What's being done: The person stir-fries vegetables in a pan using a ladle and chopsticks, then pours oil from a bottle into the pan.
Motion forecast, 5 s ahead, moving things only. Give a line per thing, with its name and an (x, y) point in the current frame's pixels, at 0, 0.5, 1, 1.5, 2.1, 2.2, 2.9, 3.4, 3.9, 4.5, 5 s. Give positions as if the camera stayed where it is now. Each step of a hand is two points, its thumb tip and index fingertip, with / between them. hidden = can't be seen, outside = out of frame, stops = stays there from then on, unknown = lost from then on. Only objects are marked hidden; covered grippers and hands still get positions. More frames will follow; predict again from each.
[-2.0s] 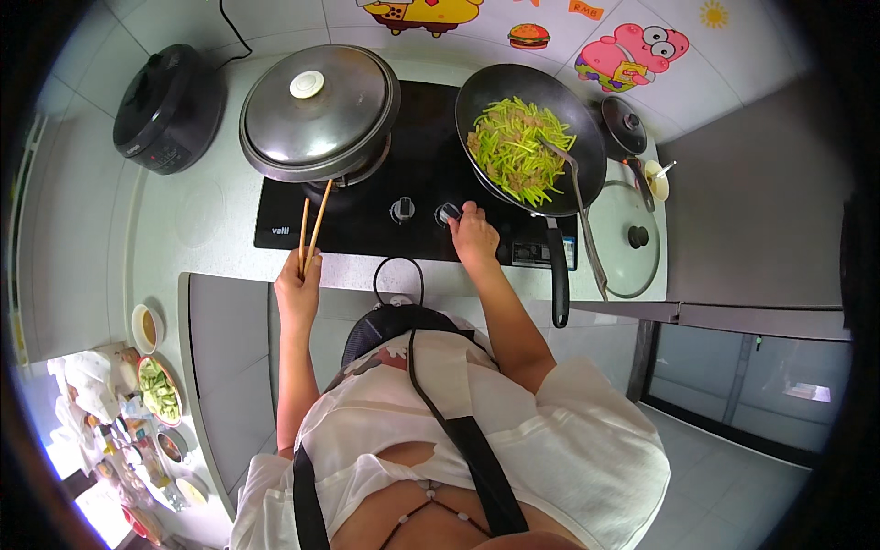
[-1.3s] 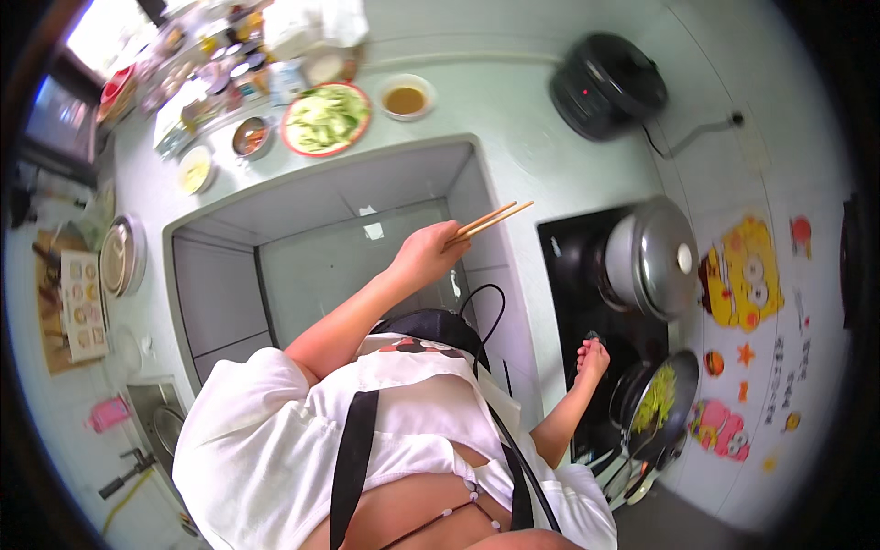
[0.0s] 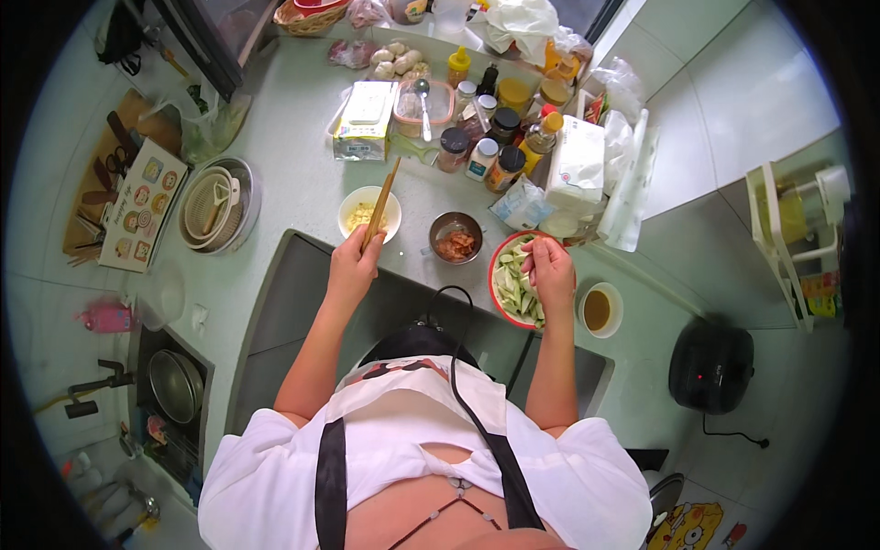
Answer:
pair of wooden chopsticks: (380, 209) (360, 202) (360, 182) (362, 167) (349, 168) (349, 168) (338, 166) (392, 172) (608, 501) outside (576, 547)
oil bottle with yellow label: (536, 144) (536, 144) (536, 144) (536, 144) (536, 140) (534, 135) (542, 94) (506, 247) outside outside outside
left hand: (379, 240)/(378, 240) (363, 221)/(362, 218) (360, 201)/(362, 203) (360, 189)/(363, 191) (349, 187)/(351, 189) (348, 187)/(351, 189) (341, 186)/(345, 187) (395, 201)/(405, 200) (572, 530)/(595, 516) outside outside
right hand: (536, 240)/(524, 250) (506, 216)/(509, 209) (502, 212)/(509, 205) (527, 165)/(559, 172) (529, 143)/(561, 155) (528, 140)/(561, 150) (558, 100)/(591, 108) (572, 265)/(548, 227) outside/(548, 510) outside outside

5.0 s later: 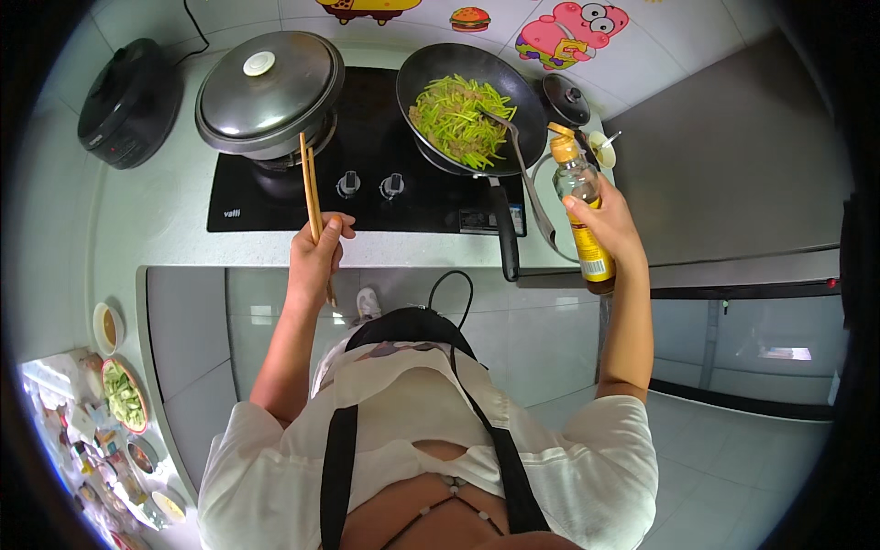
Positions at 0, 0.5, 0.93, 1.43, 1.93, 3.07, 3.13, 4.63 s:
pair of wooden chopsticks: (315, 217) (317, 211) (310, 209) (304, 217) (307, 219) (320, 224) (322, 228) (150, 533)
oil bottle with yellow label: (583, 216) (572, 173) (568, 161) (554, 137) (560, 134) (566, 146) (567, 145) (150, 489)
left hand: (337, 219)/(349, 222) (337, 206)/(349, 207) (331, 205)/(344, 207) (325, 212)/(338, 213) (329, 214)/(341, 214) (347, 224)/(353, 222) (348, 229)/(354, 229) (143, 527)/(133, 512)
right hand: (566, 203)/(574, 180) (550, 162)/(558, 149) (545, 151)/(555, 139) (527, 127)/(544, 115) (535, 118)/(549, 108) (564, 119)/(548, 111) (568, 124)/(552, 112) (163, 491)/(143, 477)

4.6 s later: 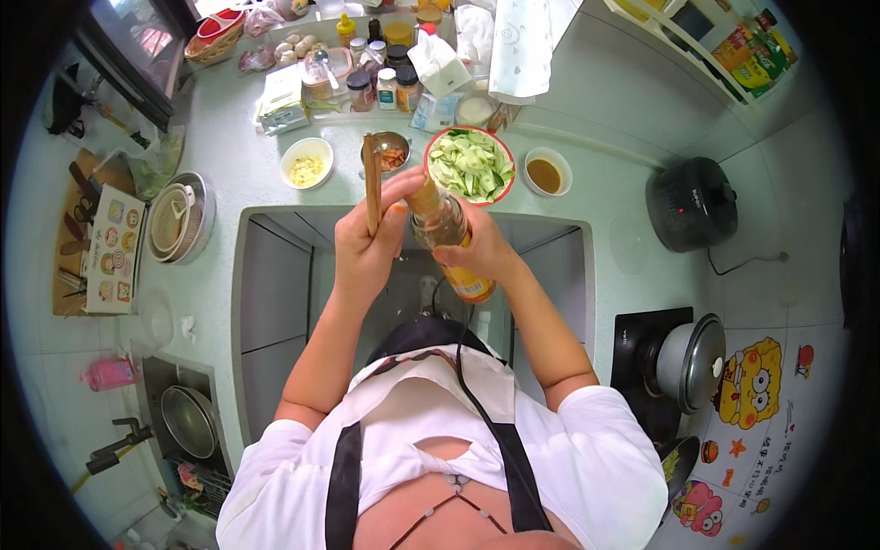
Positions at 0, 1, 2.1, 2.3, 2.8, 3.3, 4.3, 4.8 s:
pair of wooden chopsticks: (373, 199) (396, 123) (382, 161) (441, 207) (571, 358) (604, 462) (613, 465) (613, 475)
oil bottle with yellow label: (450, 243) (553, 114) (538, 123) stops
long metal ladle (wok spatula): (633, 515) (633, 515) (633, 515) (633, 515) (633, 515) (635, 511) (670, 514) (668, 503)
left hand: (401, 203)/(415, 183) (413, 116)/(424, 119) (405, 162)/(415, 165) (463, 209)/(473, 212) (582, 367)/(584, 371) (606, 469)/(604, 471) (618, 468)/(617, 468) (621, 476)/(619, 476)
right hand: (431, 253)/(434, 208) (546, 114)/(571, 110) (545, 201)/(543, 195) (584, 300)/(577, 292) (617, 513)/(622, 511) (609, 526)/(619, 525) (684, 525)/(680, 528) (661, 523)/(668, 517)

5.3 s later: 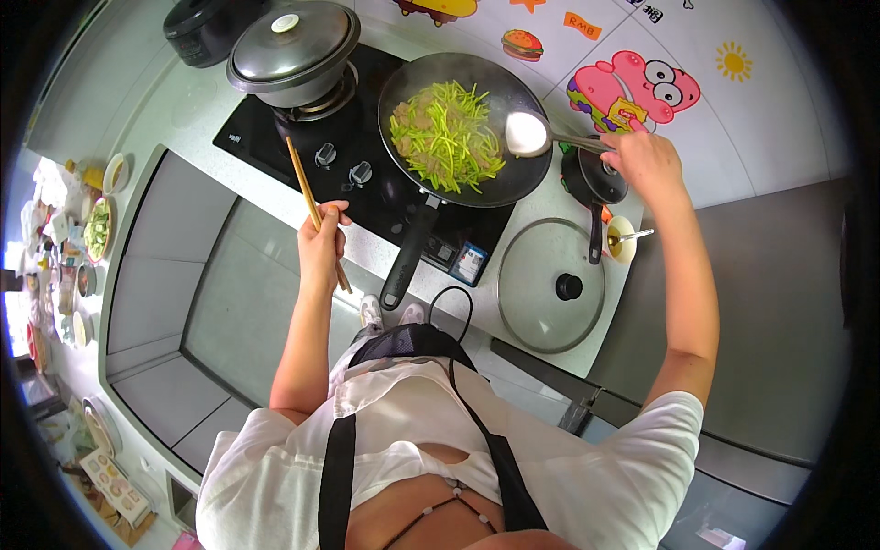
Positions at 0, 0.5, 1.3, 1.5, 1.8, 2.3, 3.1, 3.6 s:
pair of wooden chopsticks: (316, 216) (309, 222) (308, 222) (302, 222) (300, 225) (309, 215) (314, 214) (298, 221)
long metal ladle (wok spatula): (564, 139) (504, 169) (552, 133) (542, 127) (494, 160) (529, 119) (566, 145) (491, 94)
left hand: (332, 205)/(345, 204) (325, 215)/(337, 214) (325, 212)/(337, 212) (318, 213)/(330, 212) (316, 214)/(328, 214) (324, 206)/(338, 206) (330, 206)/(342, 206) (315, 213)/(328, 213)
right hand: (609, 158)/(610, 143) (539, 185)/(534, 178) (590, 166)/(592, 151) (570, 167)/(573, 149) (530, 178)/(525, 170) (585, 161)/(585, 139) (604, 134)/(614, 129) (541, 125)/(543, 110)

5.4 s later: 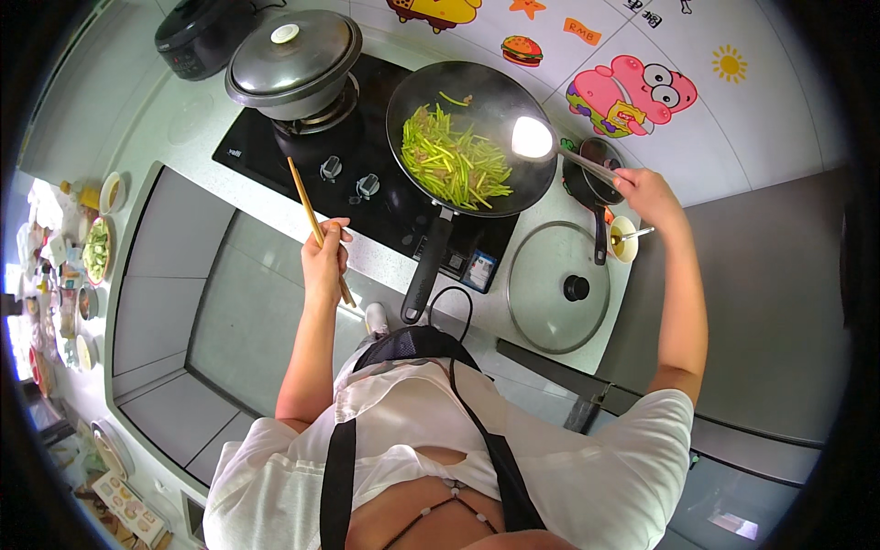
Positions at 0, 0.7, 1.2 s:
long metal ladle (wok spatula): (572, 157) (527, 165) (553, 147)
right hand: (616, 181)/(615, 175) (565, 200)/(560, 194) (586, 189)/(588, 178)

